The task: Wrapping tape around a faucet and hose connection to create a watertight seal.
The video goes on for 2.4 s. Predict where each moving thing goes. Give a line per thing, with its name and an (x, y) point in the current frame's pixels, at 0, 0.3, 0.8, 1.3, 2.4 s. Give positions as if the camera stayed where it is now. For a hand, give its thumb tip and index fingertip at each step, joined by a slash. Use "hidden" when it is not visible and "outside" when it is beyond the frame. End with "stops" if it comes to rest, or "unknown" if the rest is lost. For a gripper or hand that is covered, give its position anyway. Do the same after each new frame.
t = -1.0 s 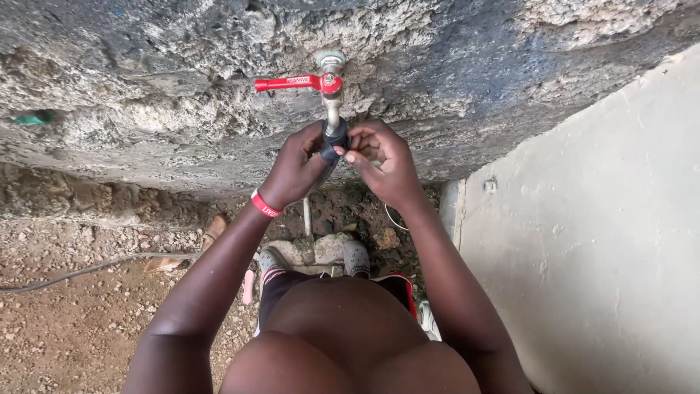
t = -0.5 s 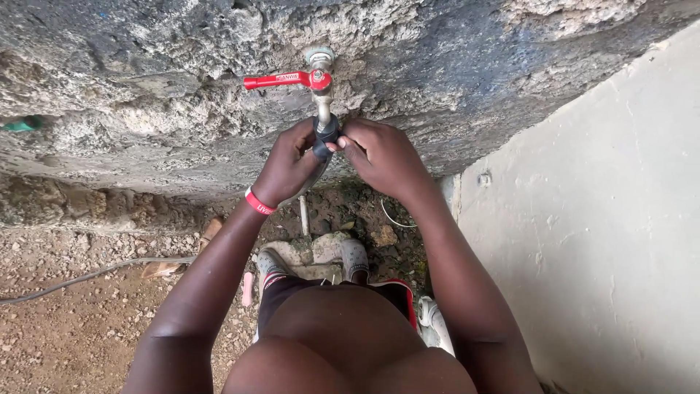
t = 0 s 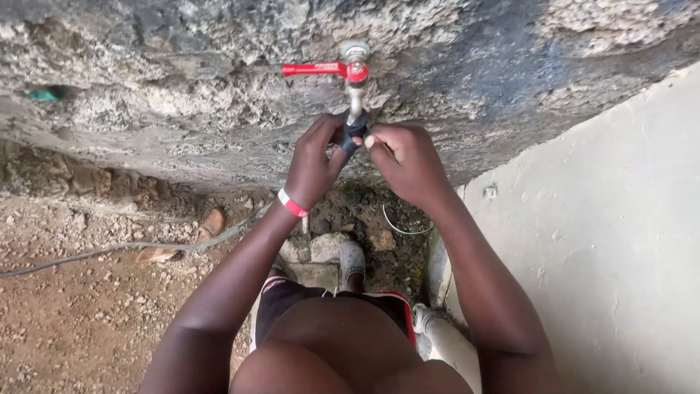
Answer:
left hand: (356, 140)/(348, 129) (338, 141)/(337, 127) (353, 133)/(362, 131) (359, 128)/(354, 131) (343, 128)/(347, 121)
right hand: (368, 139)/(380, 166) (356, 143)/(356, 148) (361, 136)/(361, 146) (356, 152)/(354, 146) (371, 103)/(368, 107)

